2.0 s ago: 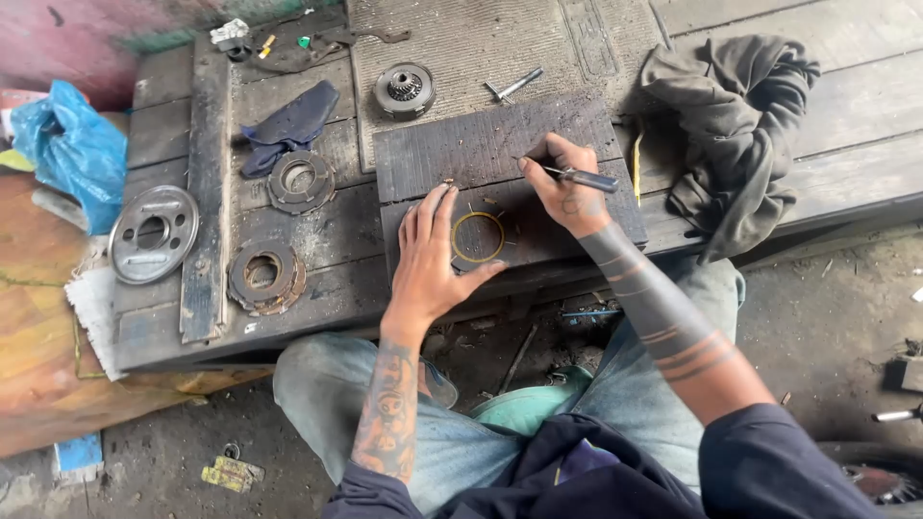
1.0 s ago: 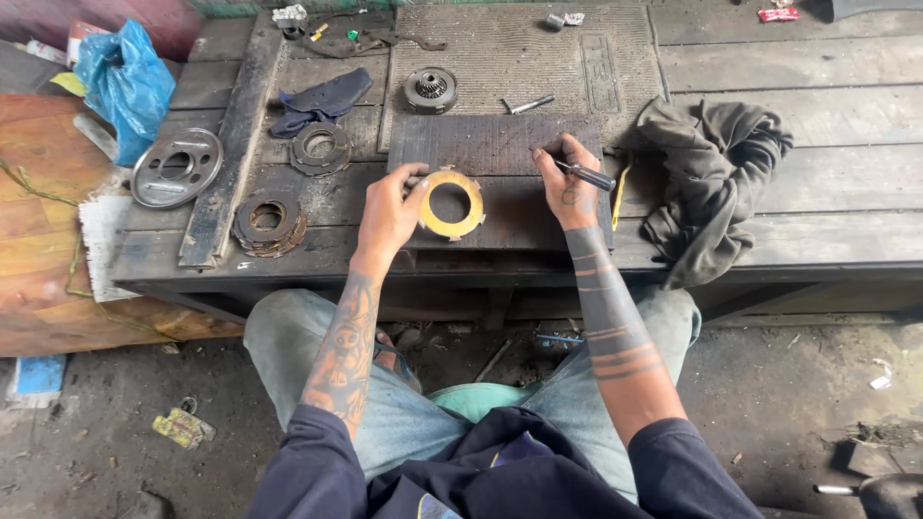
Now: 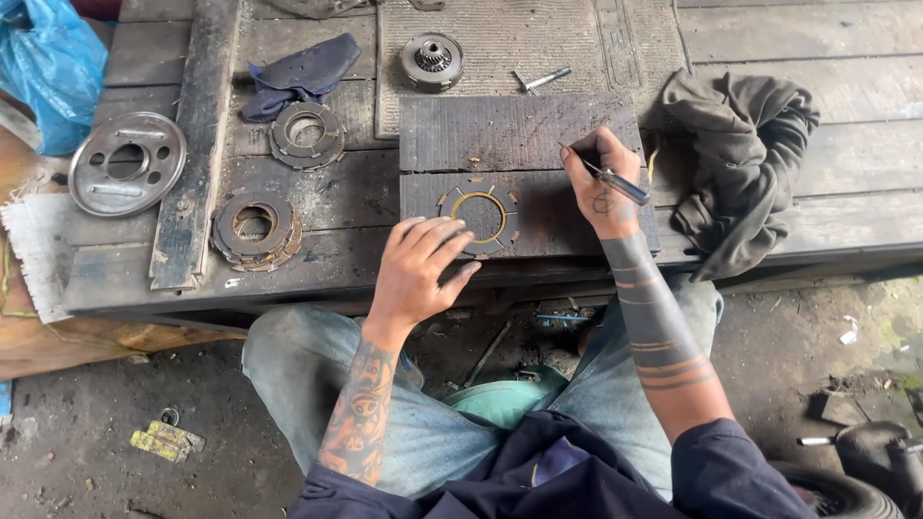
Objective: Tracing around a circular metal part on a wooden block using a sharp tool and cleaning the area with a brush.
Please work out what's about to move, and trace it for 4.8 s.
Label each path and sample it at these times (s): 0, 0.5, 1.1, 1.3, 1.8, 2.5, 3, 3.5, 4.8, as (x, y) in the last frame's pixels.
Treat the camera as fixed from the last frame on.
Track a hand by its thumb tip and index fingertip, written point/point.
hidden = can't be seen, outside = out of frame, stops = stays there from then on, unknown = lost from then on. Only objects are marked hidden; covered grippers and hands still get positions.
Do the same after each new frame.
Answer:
thin pointed tool with dark handle: (609, 177) (593, 170) (504, 139) (514, 135) (512, 134) (509, 140) (509, 144) (526, 131) (515, 144)
left hand: (479, 262)/(475, 235) (441, 251)/(441, 220) (484, 250)/(446, 201) (481, 249)/(445, 196) (494, 248)/(451, 199) (493, 250)/(449, 199) (493, 252)/(450, 202) stops
right hand: (567, 151)/(572, 152) (560, 155)/(560, 149) (481, 164)/(486, 173) (484, 164)/(488, 170) (484, 164)/(487, 168) (486, 171)/(487, 176) (486, 174)/(486, 179) (498, 163)/(498, 165) (493, 176)/(492, 177)

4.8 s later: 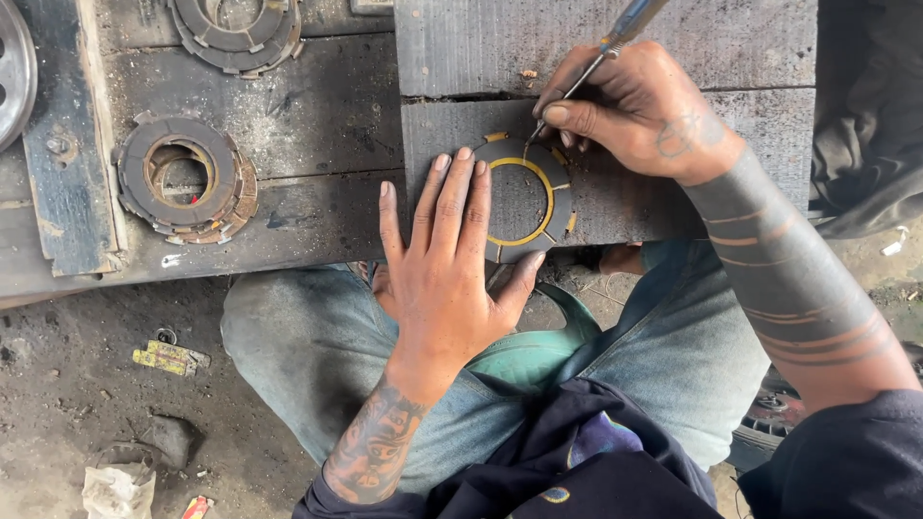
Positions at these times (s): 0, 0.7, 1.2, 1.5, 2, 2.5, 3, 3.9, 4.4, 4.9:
clutch plate with yellow inner ring: (512, 202) (511, 206) (505, 190) (505, 190) (505, 190) (505, 190) (563, 167) (565, 171) stops
thin pointed tool with dark handle: (603, 52) (634, 36) (625, 330) (629, 354) (627, 310) (596, 232) (584, 179) (581, 165) (572, 155) (602, 158)
left hand: (538, 255)/(483, 165) (540, 258)/(478, 172) (627, 372)/(612, 357) (622, 373)/(612, 374) (628, 324)/(614, 326) (511, 253)/(501, 162) (577, 233)/(537, 145) (562, 236)/(534, 139) (555, 241)/(535, 141) (560, 243)/(538, 142)
right hand: (555, 113)/(551, 114) (568, 90)/(565, 84) (597, 317)/(588, 269) (603, 388)/(602, 291) (612, 364)/(631, 300) (606, 273)/(588, 225) (605, 224)/(580, 180) (609, 218)/(586, 163) (604, 208)/(579, 153) (615, 213)/(596, 165)

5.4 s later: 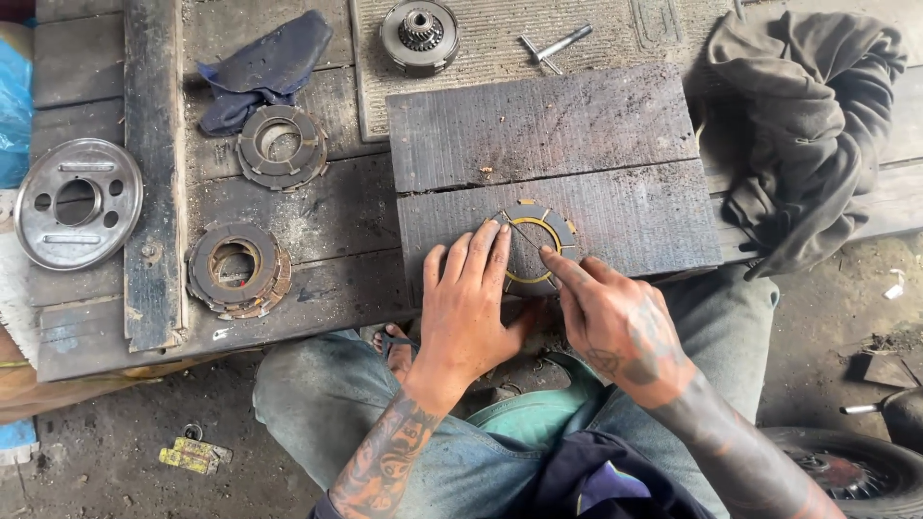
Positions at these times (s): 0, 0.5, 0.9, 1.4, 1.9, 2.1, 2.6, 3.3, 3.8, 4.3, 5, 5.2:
thin pointed tool with dark handle: (542, 251) (536, 246) (537, 246) (534, 242) (532, 242) (530, 241) (525, 241) (567, 206) (568, 211) (572, 221) (559, 242) (552, 241)
left hand: (532, 312)/(506, 228) (532, 306)/(504, 226) (532, 302)/(503, 225) (532, 300)/(502, 226) (532, 299)/(501, 226) (531, 299)/(500, 226) (530, 299)/(497, 227) (536, 306)/(503, 223) (524, 262)/(492, 192) (525, 266)/(488, 208) (542, 288)/(495, 207) (533, 285)/(494, 205)
right hand: (563, 286)/(544, 263) (564, 277)/(537, 256) (569, 280)/(545, 260) (568, 266)/(544, 250) (569, 277)/(537, 251) (566, 275)/(534, 246) (562, 272)/(530, 247) (580, 235)/(571, 201) (577, 233)/(569, 205) (575, 239)/(568, 214) (579, 273)/(560, 246) (575, 272)/(554, 242)

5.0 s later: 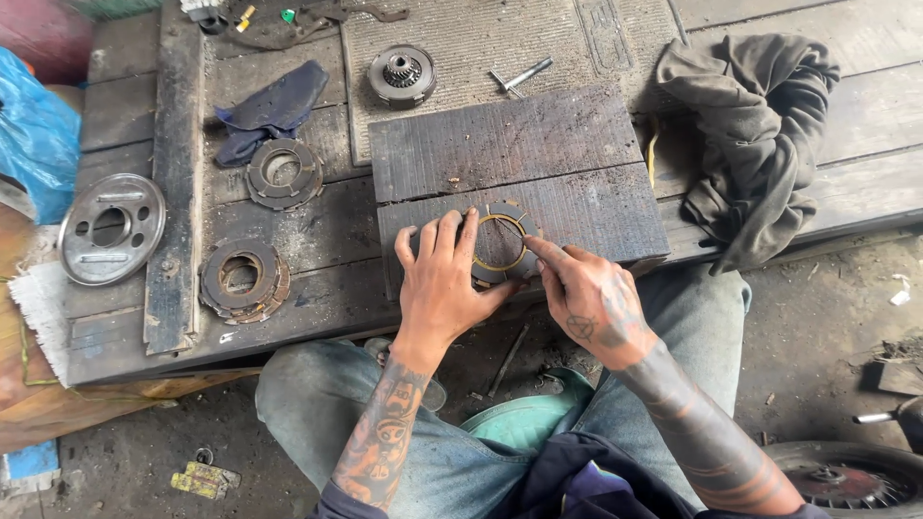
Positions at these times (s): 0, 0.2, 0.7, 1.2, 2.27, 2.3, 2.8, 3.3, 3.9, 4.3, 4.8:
thin pointed tool with dark handle: (526, 239) (521, 239) (514, 234) (516, 234) (515, 232) stops
right hand: (545, 265)/(529, 243) (542, 265)/(524, 240) (538, 264)/(513, 238) (541, 271)/(517, 239) (541, 263)/(516, 236) (541, 263)/(516, 236) (538, 258)/(515, 232) (532, 256)/(511, 222) (538, 259)/(519, 236) (536, 261)/(515, 234) (536, 273)/(510, 225)

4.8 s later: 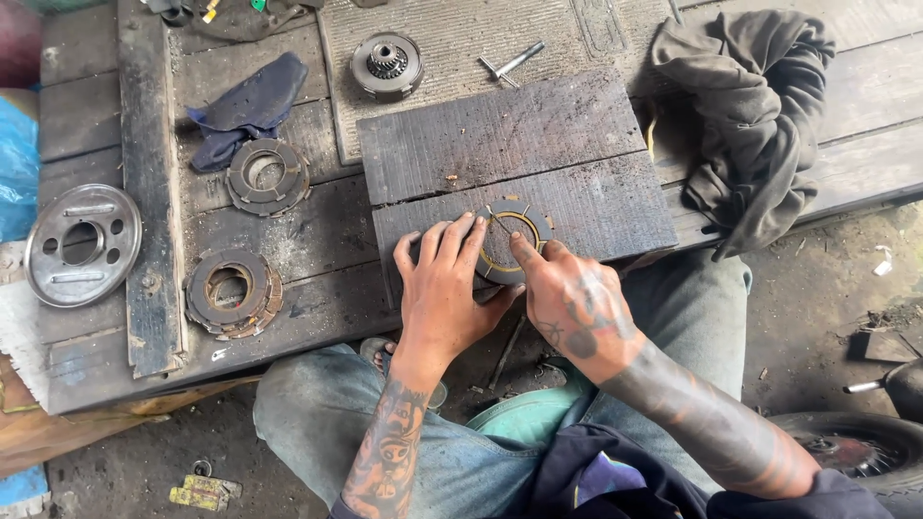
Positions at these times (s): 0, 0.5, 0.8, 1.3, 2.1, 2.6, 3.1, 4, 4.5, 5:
thin pointed tool with dark handle: (513, 236) (512, 237) (511, 236) (513, 234) (521, 242) (517, 237) (514, 228) (580, 234) (538, 254) (529, 246)
left hand: (510, 288)/(483, 220) (509, 287)/(482, 222) (510, 290)/(482, 224) (514, 293)/(485, 222) (512, 290)/(484, 221) (509, 288)/(484, 220) (511, 292)/(490, 224) (539, 300)/(483, 209) (537, 292)/(496, 226) (530, 289)/(494, 227)
right hand: (543, 283)/(514, 232) (540, 282)/(514, 238) (536, 279)/(515, 238) (544, 270)/(516, 235) (550, 277)/(520, 242) (541, 277)/(519, 241) (531, 270)/(520, 230) (581, 244)/(567, 213) (555, 281)/(539, 256) (552, 278)/(529, 245)

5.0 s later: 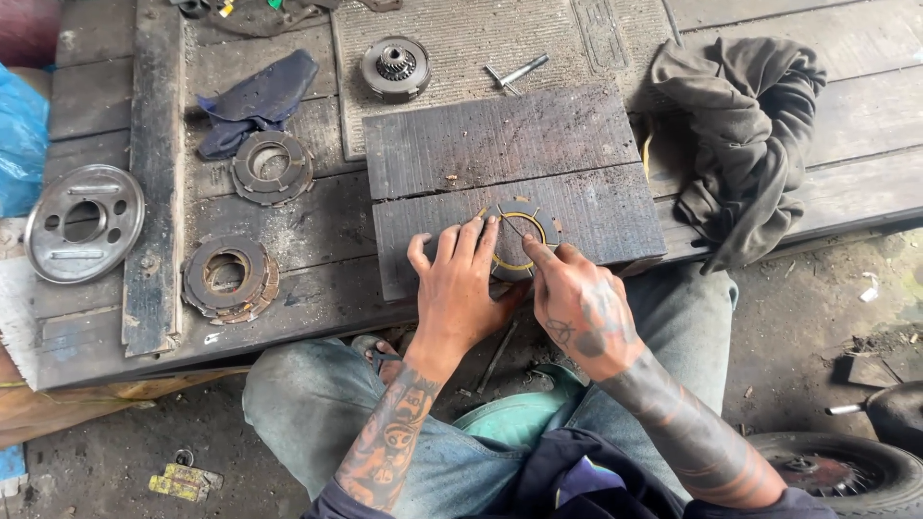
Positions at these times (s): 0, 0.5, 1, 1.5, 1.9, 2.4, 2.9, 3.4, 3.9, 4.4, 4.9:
thin pointed tool with dark handle: (525, 239) (519, 228) (523, 235) (524, 235) (521, 226) (521, 229) (521, 229) (549, 211) (570, 223) stops
left hand: (524, 283)/(492, 221) (525, 277)/(495, 218) (525, 276)/(495, 217) (523, 273)/(495, 217) (525, 277)/(495, 219) (528, 274)/(494, 217) (524, 275)/(492, 219) (520, 296)/(503, 222) (533, 294)/(497, 210) (541, 292)/(495, 195) (533, 289)/(505, 216)
right hand: (546, 271)/(526, 239) (538, 270)/(524, 228) (547, 273)/(529, 239) (543, 269)/(529, 239) (547, 264)/(525, 223) (547, 274)/(525, 228) (548, 277)/(528, 238) (554, 240)/(546, 202) (569, 238)/(561, 207) (570, 238)/(559, 211) (566, 230)/(559, 220)

